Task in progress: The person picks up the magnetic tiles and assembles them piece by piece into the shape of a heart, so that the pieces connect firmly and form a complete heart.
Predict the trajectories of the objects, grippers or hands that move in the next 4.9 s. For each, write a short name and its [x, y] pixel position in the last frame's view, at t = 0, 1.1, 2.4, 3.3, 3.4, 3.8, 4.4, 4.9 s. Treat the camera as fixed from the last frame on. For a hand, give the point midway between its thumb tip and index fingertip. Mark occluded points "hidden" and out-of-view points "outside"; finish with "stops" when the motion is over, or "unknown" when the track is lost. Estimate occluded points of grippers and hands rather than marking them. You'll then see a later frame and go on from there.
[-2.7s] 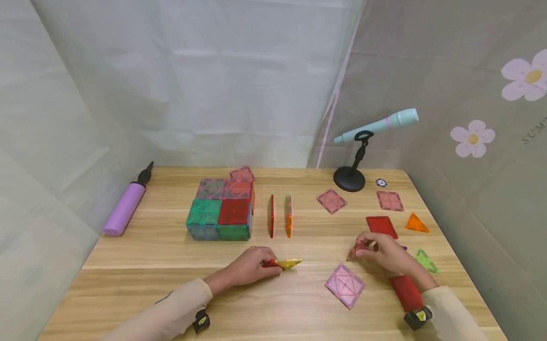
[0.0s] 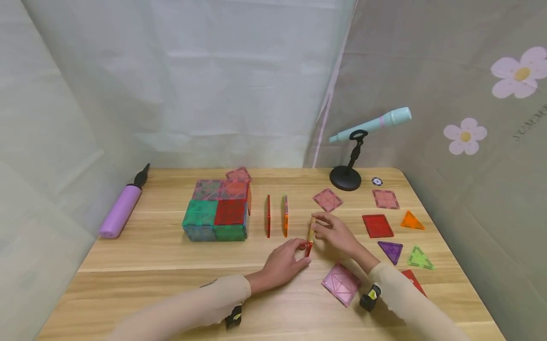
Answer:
joined red and yellow triangle tiles: [309, 241] [306, 218] stops
pink triangle tile: [311, 225] [304, 204] stops
purple triangle tile: [391, 251] [391, 251] [391, 251] [389, 248] [389, 248] [384, 246] [370, 247] [365, 247]
left hand: [300, 252] [297, 227] [294, 247] [299, 259] [300, 259] [325, 250] [350, 239] [353, 245]
right hand: [303, 220] [296, 197] [305, 197] [381, 243] [383, 247] [375, 250] [369, 242] [397, 235]

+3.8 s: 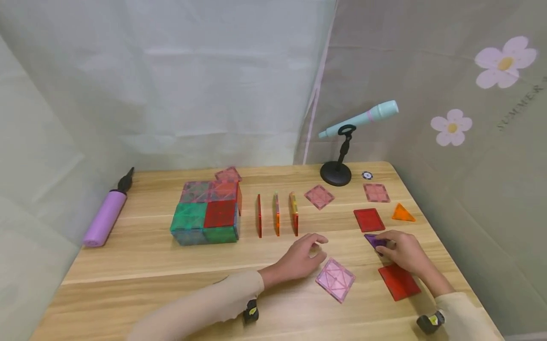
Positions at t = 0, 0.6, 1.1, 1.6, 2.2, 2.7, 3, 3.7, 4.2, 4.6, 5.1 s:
purple triangle tile: [375, 242] [361, 243] [357, 243] [341, 241] [314, 255] [276, 276] [264, 285] stops
green triangle tile: [412, 253] [412, 253] [412, 253] [409, 251] [408, 248] [409, 248] [409, 249] [398, 243] [338, 249] [303, 270] [278, 280]
left hand: [317, 248] [342, 235] [345, 241] [330, 242] [303, 259] [264, 280] [252, 289] stops
right hand: [367, 245] [361, 237] [389, 229] [400, 239] [400, 243] [400, 245] [400, 249] [394, 248] [335, 253] [298, 272] [269, 286]

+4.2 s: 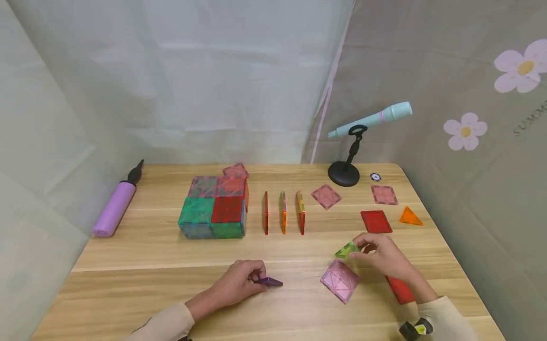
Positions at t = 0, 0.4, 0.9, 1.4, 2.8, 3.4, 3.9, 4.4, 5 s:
purple triangle tile: [269, 282] [269, 281] [267, 282] [259, 281] [254, 278] stops
green triangle tile: [347, 250] [311, 270] [286, 278] [278, 282] [275, 279] stops
orange triangle tile: [410, 217] [410, 217] [410, 217] [410, 217] [408, 215] [416, 215] [361, 224] [317, 258] [294, 276]
right hand: [341, 254] [304, 271] [274, 283] [267, 286] [400, 214] [405, 212] [345, 228] [302, 263] [280, 283]

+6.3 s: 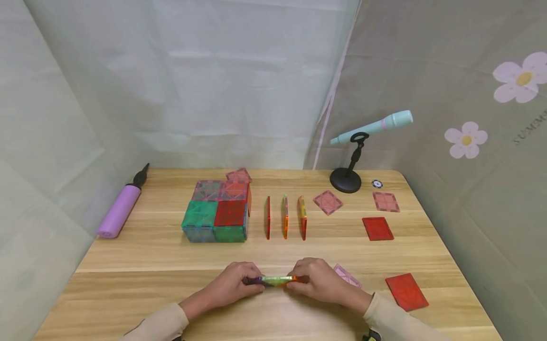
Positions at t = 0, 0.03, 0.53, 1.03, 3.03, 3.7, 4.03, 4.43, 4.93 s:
pink square tile: [238, 176] [238, 176] [238, 176] [238, 176] [235, 176] [207, 177] [206, 177] [201, 178] [188, 170]
left hand: [254, 291] [254, 291] [254, 291] [253, 275] [229, 178] [191, 181] [190, 184] [186, 186] [178, 172]

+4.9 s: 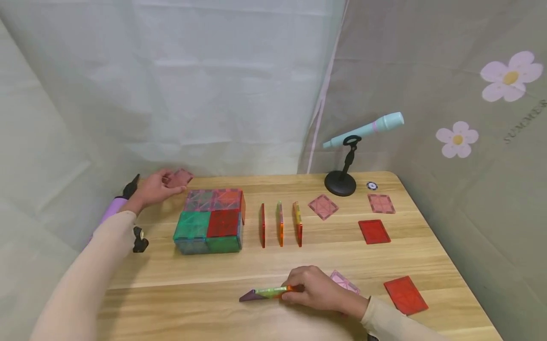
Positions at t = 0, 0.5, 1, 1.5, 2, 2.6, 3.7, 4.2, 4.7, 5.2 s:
purple triangle tile: [251, 296] [252, 296] [250, 295] [250, 297] [251, 301] [251, 308] stops
green triangle tile: [269, 292] [270, 291] [269, 292] [269, 293] [269, 296] [269, 304] stops
orange triangle tile: [290, 290] [290, 289] [288, 289] [289, 290] [288, 292] [290, 299] stops
pink square tile: [179, 179] [189, 194] [225, 239] [238, 275] [242, 282] [245, 288] stops
left hand: [170, 181] [181, 197] [217, 243] [232, 278] [236, 283] [239, 289] stops
right hand: [272, 298] [272, 298] [271, 299] [271, 299] [271, 301] [271, 308] [295, 228] [289, 224] [289, 225] [293, 229]

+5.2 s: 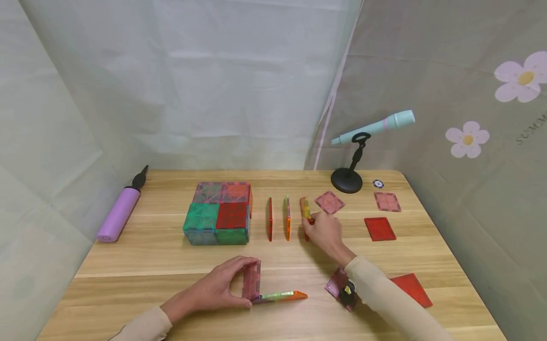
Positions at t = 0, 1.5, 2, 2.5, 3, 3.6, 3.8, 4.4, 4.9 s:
joined red and yellow triangle tiles: [307, 218] [338, 233] [338, 245] [313, 254] [291, 261] [282, 262] stops
pink triangle tile: [303, 205] [319, 228] [316, 247] [291, 258] [270, 263] [262, 264] stops
right hand: [299, 225] [332, 241] [331, 248] [306, 259] [284, 266] [275, 267] [275, 266] [309, 256] [329, 284]

